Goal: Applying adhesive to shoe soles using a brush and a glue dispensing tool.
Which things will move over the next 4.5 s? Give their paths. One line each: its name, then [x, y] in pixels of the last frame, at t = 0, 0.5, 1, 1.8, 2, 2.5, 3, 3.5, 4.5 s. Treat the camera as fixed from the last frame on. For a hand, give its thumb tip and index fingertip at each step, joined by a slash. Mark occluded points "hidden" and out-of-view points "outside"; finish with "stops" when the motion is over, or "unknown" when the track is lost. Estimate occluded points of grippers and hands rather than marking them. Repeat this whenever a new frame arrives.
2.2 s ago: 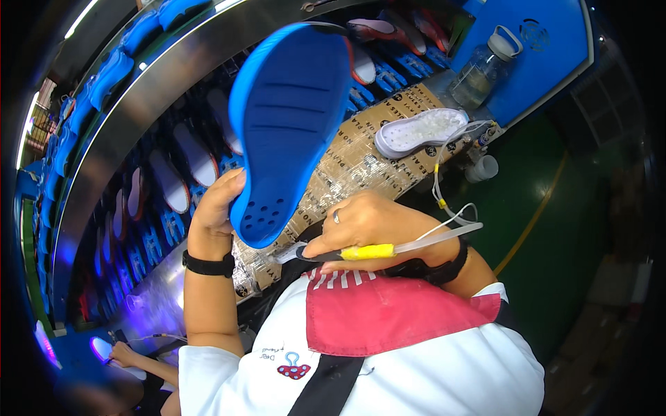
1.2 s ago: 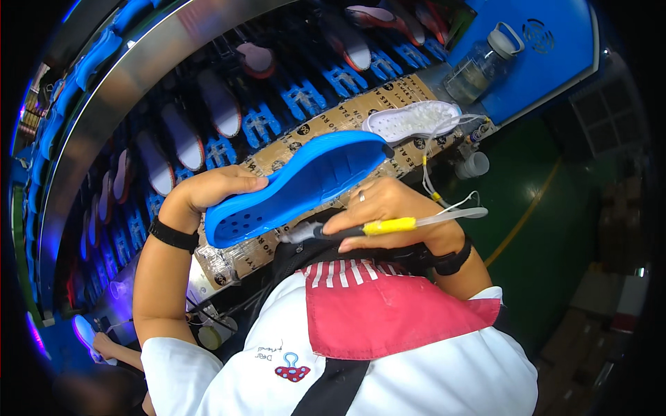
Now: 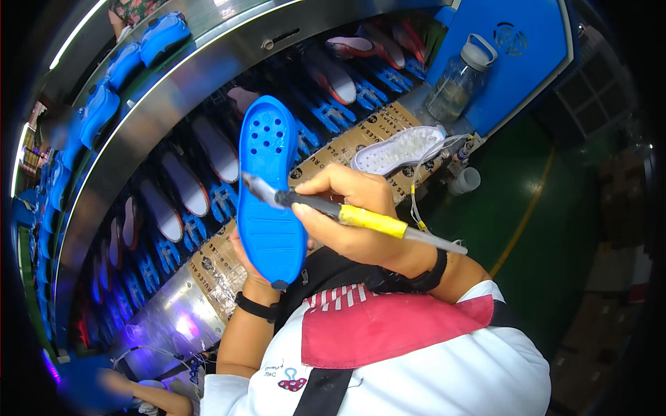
glue brush with yellow and black handle: [331, 209] [288, 241] [282, 282] [314, 297] [314, 283] [329, 295] [325, 288] [333, 280] [455, 210]
blue shoe sole with orange trim: [271, 192] [239, 175] [217, 175] [176, 181] [173, 174] [274, 181] [304, 228] [283, 232] outside
left hand: [227, 224]/[268, 191] [203, 238]/[249, 181] [193, 241]/[234, 174] [162, 257]/[193, 173] [151, 260]/[197, 173] [198, 217]/[242, 185] [244, 215]/[271, 217] [227, 234]/[259, 226] [176, 5]/[194, 18]
right hand: [302, 211]/[307, 195] [266, 234]/[267, 219] [272, 286]/[264, 270] [302, 316]/[283, 294] [303, 303]/[287, 282] [317, 305]/[303, 297] [318, 303]/[307, 294] [321, 295]/[308, 279] [440, 221]/[444, 199]

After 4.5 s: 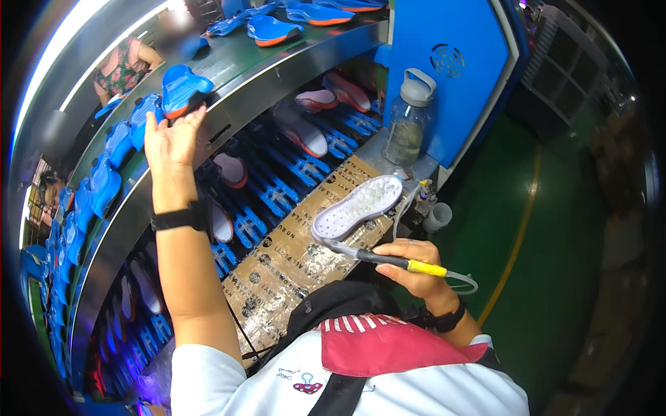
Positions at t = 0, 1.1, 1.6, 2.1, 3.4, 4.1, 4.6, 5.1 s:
glue brush with yellow and black handle: [390, 260] [368, 264] [395, 250] [420, 232] [334, 256] [282, 275] [284, 273] [277, 289]
blue shoe sole with orange trim: [185, 89] [187, 87] [187, 87] [188, 86] [209, 75] stops
blue shoe sole: hidden hidden hidden hidden [59, 256] [59, 253] [58, 279] [56, 301]
left hand: [149, 110]/[168, 113] [105, 185]/[98, 172] [117, 153]/[108, 139] [209, 98]/[175, 77] [110, 201]/[91, 179] [81, 260]/[71, 238] [72, 310]/[62, 288] [67, 338]/[58, 317]
right hand: [377, 271]/[378, 252] [357, 274]/[356, 255] [383, 259]/[382, 242] [412, 239]/[408, 224] [332, 266]/[327, 254] [279, 286]/[273, 273] [282, 283]/[278, 271] [271, 297]/[268, 282]

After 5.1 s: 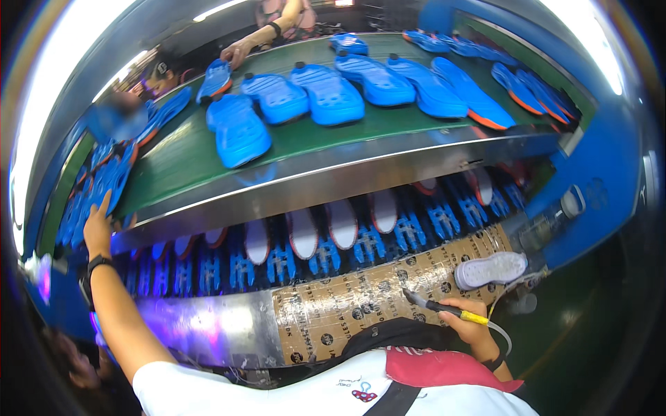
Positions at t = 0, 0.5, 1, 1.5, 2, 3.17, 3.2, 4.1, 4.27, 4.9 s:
glue brush with yellow and black handle: [450, 310] [458, 304] [498, 306] [495, 306] [503, 312] [526, 320] [524, 321] [537, 311] [545, 300] [535, 304]
blue shoe sole with orange trim: [429, 88] [429, 88] [429, 88] [429, 88] [429, 88] [434, 87] [420, 86] [449, 168] [462, 211] [467, 279]
blue shoe sole with orange trim: [377, 80] [377, 80] [377, 80] [377, 80] [395, 79] [272, 115] stops
blue shoe sole: [329, 94] [329, 94] [348, 80] [200, 120] [197, 141] hidden hidden hidden hidden hidden
blue shoe sole: [237, 130] [237, 130] [249, 121] hidden hidden hidden hidden hidden hidden hidden
left hand: [104, 221]/[106, 193] [173, 138]/[159, 116] [344, 110]/[339, 93] [205, 143]/[199, 131] [370, 96]/[371, 68] [406, 95]/[405, 77] [392, 91]/[392, 74] [403, 202]/[428, 162] [419, 237]/[450, 213] [447, 303]/[459, 290]
right hand: [441, 315]/[442, 301] [448, 310]/[449, 296] [488, 310]/[490, 297] [487, 312]/[488, 298] [493, 316]/[496, 303] [515, 322]/[520, 310] [516, 322]/[521, 310] [535, 311]/[533, 301] [550, 302]/[544, 293] [525, 296]/[535, 287]

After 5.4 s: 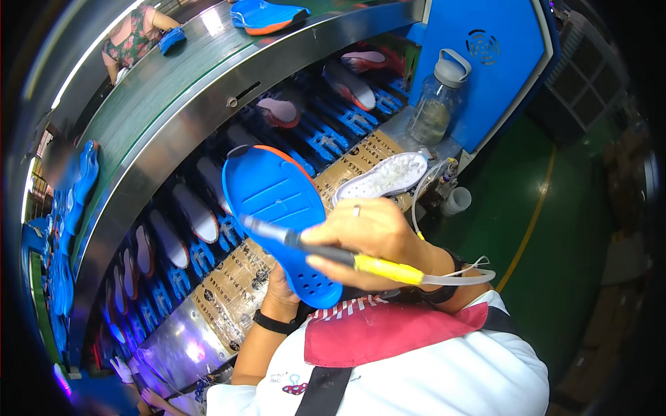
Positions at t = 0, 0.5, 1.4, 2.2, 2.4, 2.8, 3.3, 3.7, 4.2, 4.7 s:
glue brush with yellow and black handle: [338, 256] [333, 248] [308, 289] [301, 299] [309, 294] [313, 304] [327, 321] [326, 313] [336, 309] [353, 291]
blue shoe sole with orange trim: [283, 220] [268, 220] [212, 215] [209, 227] [202, 233] [201, 225] [302, 229] [314, 263] [305, 273] [296, 264]
left hand: [280, 261]/[306, 237] [268, 258]/[294, 234] [224, 242]/[260, 205] [220, 258]/[263, 220] [211, 253]/[250, 218] [197, 267]/[254, 228] [257, 251]/[279, 245] [294, 257]/[301, 265] [282, 267]/[288, 277] [264, 266]/[278, 274]
right hand: [316, 258]/[311, 243] [311, 256]/[305, 238] [294, 300]/[281, 277] [287, 304]/[278, 283] [291, 308]/[281, 286] [301, 323]/[288, 305] [321, 334]/[306, 319] [321, 331]/[308, 315] [332, 324]/[318, 309] [347, 308]/[335, 293]

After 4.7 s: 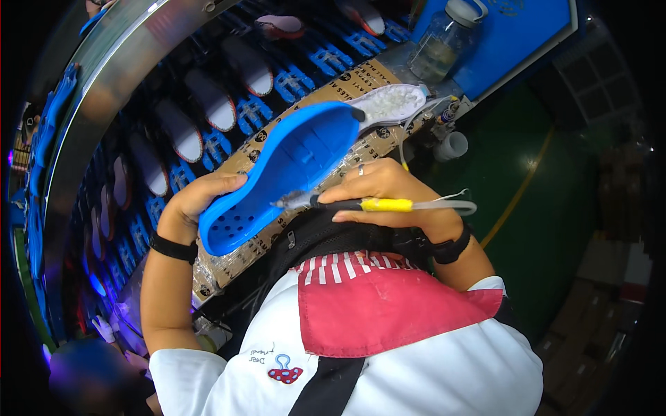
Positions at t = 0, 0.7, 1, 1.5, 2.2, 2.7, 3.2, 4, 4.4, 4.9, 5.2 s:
glue brush with yellow and black handle: [349, 205] [354, 166] [309, 159] [234, 215] [261, 242] [275, 204] [291, 228] [295, 236] [306, 232] [302, 184] [316, 190]
blue shoe sole with orange trim: [281, 175] [256, 183] [239, 134] [214, 98] [153, 107] [125, 96] [201, 87] [268, 156] [251, 168] [247, 174] [232, 163]
left hand: [244, 179]/[258, 192] [224, 190]/[268, 179] [197, 177]/[245, 143] [189, 189]/[228, 134] [143, 179]/[194, 107] [120, 184]/[166, 102] [141, 157]/[200, 111] [215, 135]/[246, 141] [205, 151]/[235, 157] [193, 175]/[226, 166] [188, 185]/[222, 159]
right hand: [340, 227]/[327, 206] [335, 181]/[328, 158] [279, 166]/[277, 145] [226, 208]/[219, 187] [247, 247]/[232, 226] [258, 234]/[237, 203] [282, 240]/[263, 224] [289, 240]/[268, 233] [295, 235]/[277, 226] [285, 206]/[276, 183] [301, 202]/[293, 175]

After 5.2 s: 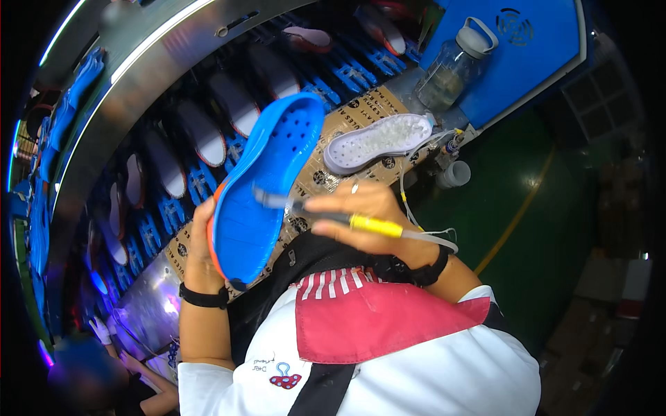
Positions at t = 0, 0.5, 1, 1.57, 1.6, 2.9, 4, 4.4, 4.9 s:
glue brush with yellow and black handle: [335, 216] [402, 200] [413, 197] [420, 190] [419, 190] [412, 185] [307, 208] [313, 221] [297, 277]
blue shoe sole with orange trim: [262, 187] hidden outside outside outside outside outside hidden hidden
blue shoe sole with orange trim: hidden [88, 72] [88, 72] [88, 72] [88, 72] [127, 102] [250, 181] [225, 179] [173, 185]
left hand: [212, 202]/[244, 179] [122, 16]/outside outside outside outside [108, 128]/[157, 75] [252, 227]/[280, 194] [230, 234]/[258, 197] [180, 237]/[239, 183]
right hand: [321, 226]/[316, 202] [382, 211]/[383, 186] [398, 204]/[396, 185] [407, 197]/[403, 179] [407, 196]/[402, 178] [404, 190]/[395, 174] [276, 218]/[265, 190] [285, 238]/[269, 212] [280, 290]/[257, 270]

